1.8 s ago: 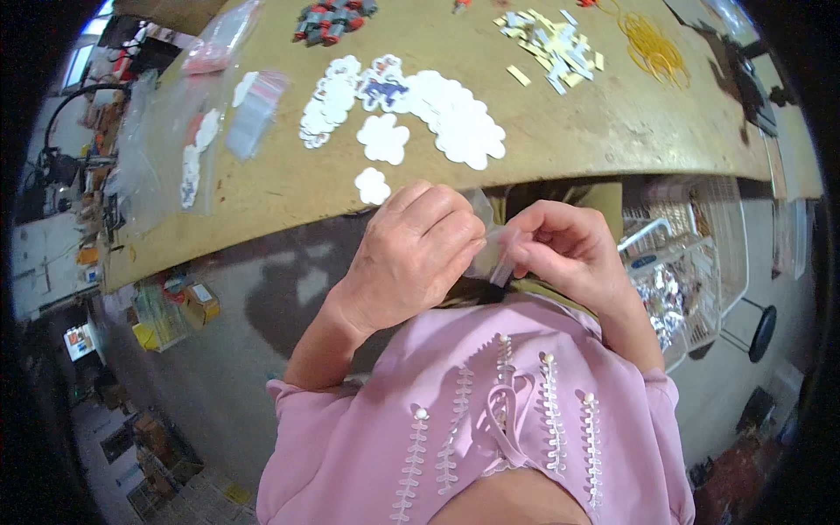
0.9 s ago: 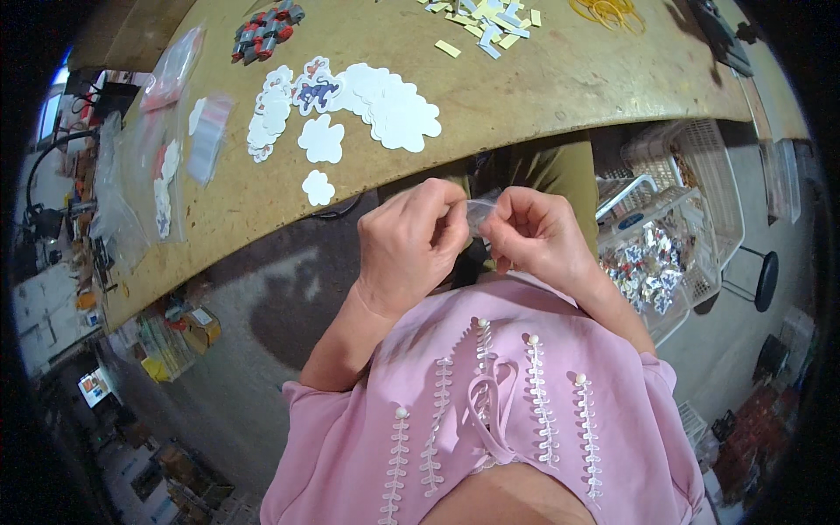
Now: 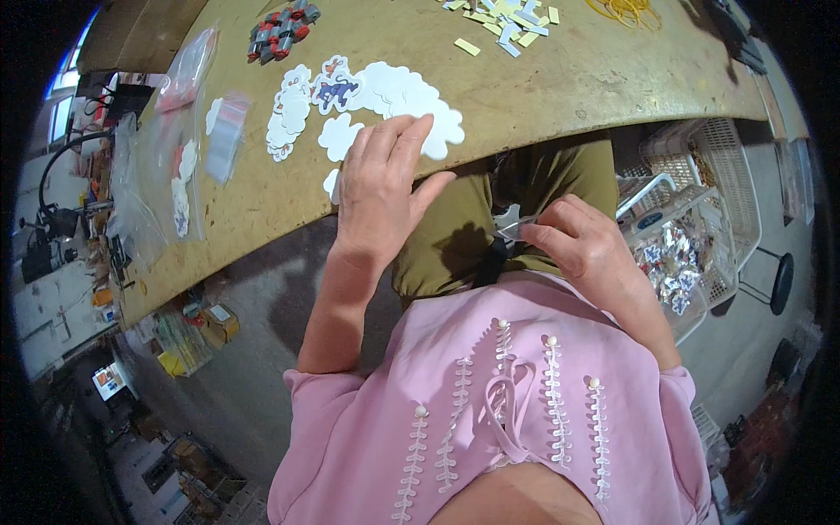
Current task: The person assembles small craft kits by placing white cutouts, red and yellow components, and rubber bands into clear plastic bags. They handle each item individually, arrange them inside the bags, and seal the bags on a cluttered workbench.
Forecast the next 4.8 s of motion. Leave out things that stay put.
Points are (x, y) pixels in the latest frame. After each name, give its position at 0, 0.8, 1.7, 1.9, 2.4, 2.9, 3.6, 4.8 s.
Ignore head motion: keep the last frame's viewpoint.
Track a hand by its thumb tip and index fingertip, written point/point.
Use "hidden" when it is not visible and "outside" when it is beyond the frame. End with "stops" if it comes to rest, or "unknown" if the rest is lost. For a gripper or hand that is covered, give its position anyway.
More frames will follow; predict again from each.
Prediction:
small clear zip bag: (512, 231) (500, 198) (489, 231) (483, 222) (489, 251) (492, 222) (487, 223) (498, 206)
large white printed cutout: (440, 133) (469, 204) (483, 232) (477, 222) (484, 267) hidden hidden hidden
left hand: (440, 174)/(431, 121) (457, 208)/(454, 192) (461, 233)/(466, 227) (475, 234)/(478, 217) (479, 253)/(482, 242) (334, 192)/(328, 180) (470, 230)/(467, 223) (292, 51)/(278, 43)
right hand: (545, 250)/(533, 235) (529, 228)/(520, 213) (504, 246)/(492, 232) (507, 240)/(493, 225) (510, 244)/(503, 234) (523, 238)/(511, 225) (495, 253)/(490, 234) (523, 235)/(511, 215)

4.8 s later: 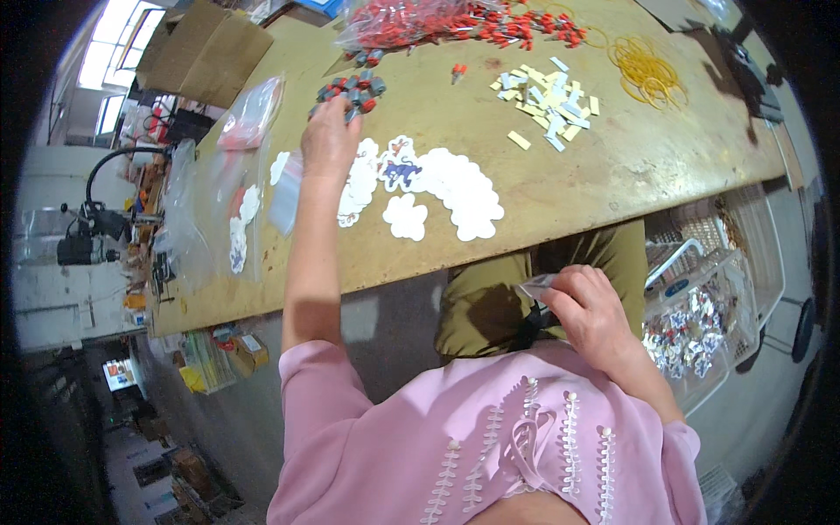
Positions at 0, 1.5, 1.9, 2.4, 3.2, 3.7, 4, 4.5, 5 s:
small clear zip bag: (537, 286) (576, 263) (574, 268) (584, 262) (593, 267) (599, 262) (603, 268) (613, 262) (587, 270)
gray and red plastic piece: hidden (575, 256) (571, 263) (585, 259) (594, 257) (602, 256) (606, 262) (617, 258) hidden
yellow adhesive strip: (518, 139) (518, 139) (514, 145) (540, 130) (606, 254) hidden hidden hidden hidden
yellow rubber band: hidden hidden hidden hidden hidden hidden (644, 95) (641, 153) (584, 269)
left hand: (357, 117)/(344, 107) (567, 256)/(576, 243) (503, 143)/(504, 131) (534, 136)/(532, 119) (583, 253)/(589, 243) (594, 172)/(598, 164) (630, 103)/(633, 91) (636, 142)/(631, 138) (558, 283)/(577, 277)
right hand: (556, 313)/(548, 295) (580, 290)/(578, 275) (584, 297)/(580, 284) (596, 291)/(595, 275) (599, 293)/(602, 279) (604, 294)/(612, 280) (608, 296)/(613, 282) (622, 288)/(626, 275) (591, 297)/(590, 282)

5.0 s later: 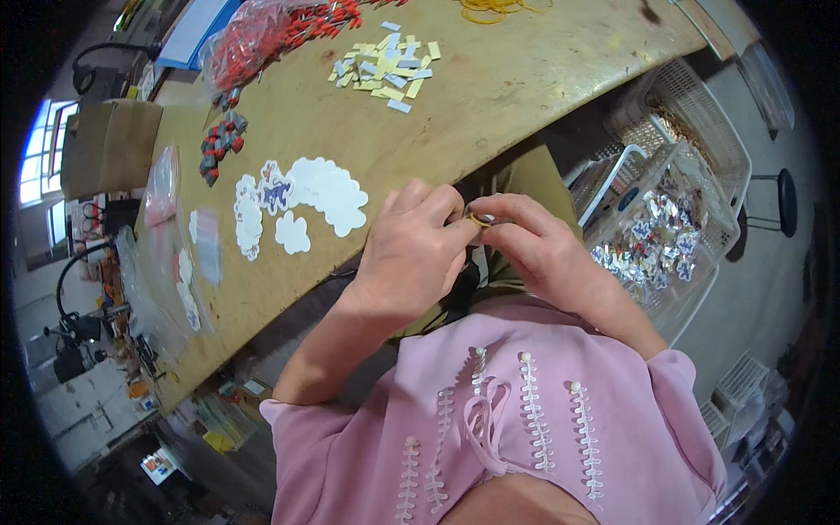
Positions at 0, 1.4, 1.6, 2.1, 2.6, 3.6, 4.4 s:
small clear zip bag: (482, 220) (449, 260) (452, 253) (458, 258) hidden hidden hidden
small clear zip bag: hidden hidden hidden hidden hidden (235, 291) (397, 263)
left hand: (455, 244)/(471, 232) (442, 265)/(438, 261) (432, 264)/(428, 260) (457, 248)/(447, 250) (240, 236)/(225, 226) (234, 286)/(236, 285) (410, 298)/(407, 283)
right hand: (499, 246)/(488, 233) (475, 265)/(454, 254) (473, 243)/(467, 223) (484, 239)/(472, 236) (640, 171)/(642, 170) (472, 239)/(463, 234) (426, 274)/(420, 291)

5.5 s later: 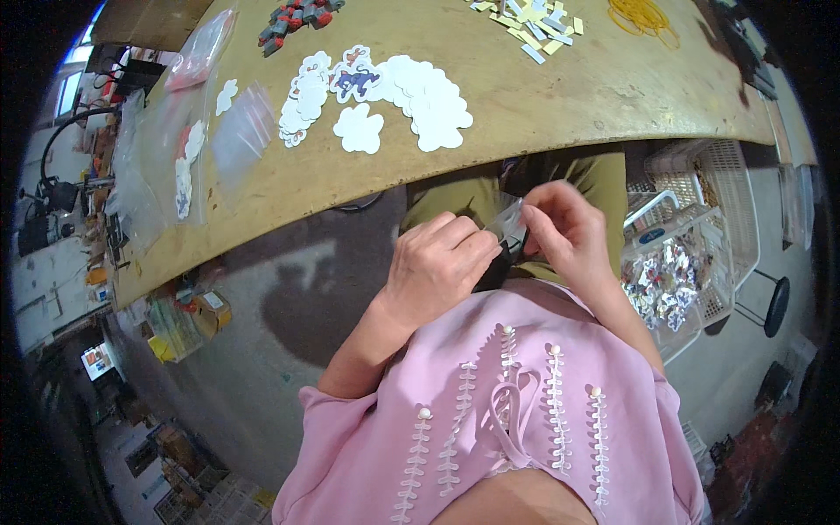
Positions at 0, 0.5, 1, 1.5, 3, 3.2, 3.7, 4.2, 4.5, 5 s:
small clear zip bag: (508, 226) (494, 247) (508, 226) (515, 213) (500, 217) (496, 223) (490, 234) (494, 223) (451, 213) (450, 165)
large white printed cutout: (444, 129) (444, 129) (445, 135) (435, 117) (498, 211) (494, 219) hidden hidden hidden (451, 161)
left hand: (492, 253)/(488, 249) (450, 181)/(449, 137) (436, 165)/(435, 148) (423, 137)/(425, 124) (470, 216)/(472, 203) (475, 222)/(478, 214) (478, 242)/(476, 234) (380, 150)/(367, 120) (349, 95)/(331, 66) (322, 125)/(309, 103)
right hand: (528, 211)/(525, 210) (527, 264)/(521, 251) (534, 248)/(522, 234) (540, 236)/(529, 219) (508, 237)/(497, 222) (508, 240)/(496, 227) (511, 243)/(500, 231) (523, 242)/(509, 230) (489, 227)/(478, 217) (483, 178)/(477, 167)

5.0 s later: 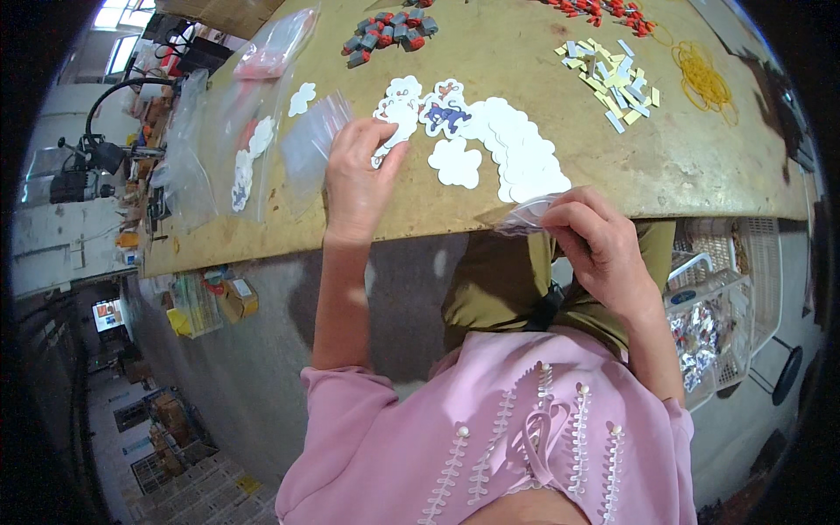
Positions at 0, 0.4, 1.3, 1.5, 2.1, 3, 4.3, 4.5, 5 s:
small clear zip bag: (525, 217) (529, 238) (534, 242) (529, 244) (542, 256) (576, 240) (607, 258) (611, 247) (607, 251)
large white printed cutout: (529, 214) (532, 238) (534, 238) hidden hidden hidden hidden hidden hidden
small white cutout: (386, 147) (384, 142) (468, 193) (530, 253) hidden hidden hidden hidden hidden
gray and red plastic piece: hidden hidden hidden hidden hidden (529, 133) (612, 254) (614, 240) (610, 246)
white adhesive strip: (614, 121) (614, 121) (614, 121) (614, 121) (614, 121) (614, 121) (592, 128) (615, 180) hidden
left hand: (401, 149)/(392, 125) (393, 144)/(388, 129) (441, 199)/(442, 191) (511, 263)/(519, 259) (477, 236)/(480, 235) (521, 147)/(524, 122) (581, 126)/(586, 113) (609, 190)/(612, 171) (585, 214)/(594, 205)
right hand: (552, 234)/(550, 224) (559, 258)/(550, 246) (554, 278)/(554, 261) (548, 284)/(549, 269) (558, 289)/(558, 271) (591, 281)/(593, 263) (618, 287)/(620, 274) (619, 280)/(625, 266) (614, 289)/(620, 272)

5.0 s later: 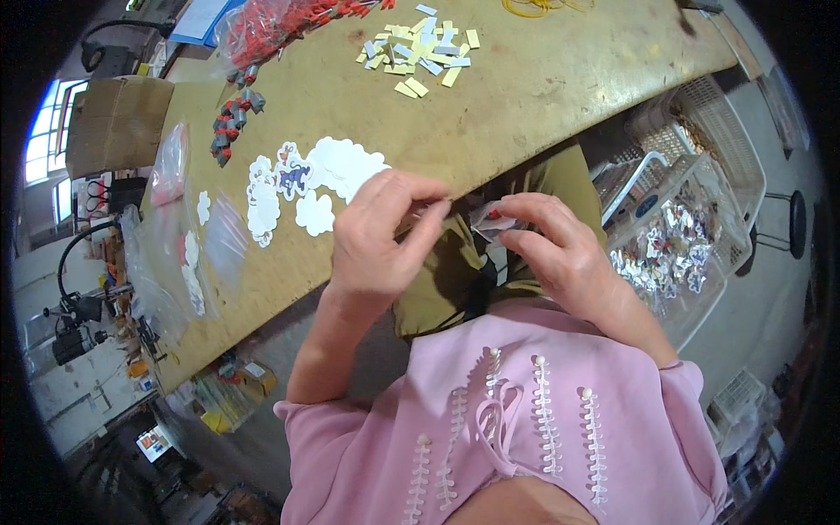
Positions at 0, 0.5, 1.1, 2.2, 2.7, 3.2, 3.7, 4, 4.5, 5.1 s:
small clear zip bag: (491, 222) (495, 218) (497, 218) (501, 217) (519, 215) (513, 238) (514, 234) (517, 229) (564, 252) (560, 253)
gray and red plastic piece: (492, 215) (494, 208) (498, 211) (502, 211) (519, 208) (518, 216) (518, 224) (539, 233) (563, 245) (558, 245)
yellow adhesive strip: (416, 87) (409, 82) (391, 76) hidden hidden hidden hidden hidden hidden hidden
small red pin: hidden hidden hidden hidden (348, 39) (519, 220) hidden hidden hidden hidden
left hand: (436, 204)/(438, 192) (409, 92)/(414, 76) (391, 85)/(387, 80) (367, 25)/(366, 17) (339, 42)/(331, 39) (487, 214)/(493, 201) (443, 176)/(447, 166) (486, 65)/(491, 50) (497, 15)/(489, 8) (489, 7)/(484, 4)
right hand: (519, 254)/(513, 237) (522, 248)/(518, 232) (525, 246)/(519, 228) (528, 247)/(521, 231) (538, 244)/(535, 226) (532, 264)/(533, 245) (535, 265)/(536, 246) (538, 259)/(541, 243) (578, 293)/(578, 281) (575, 294)/(573, 280)

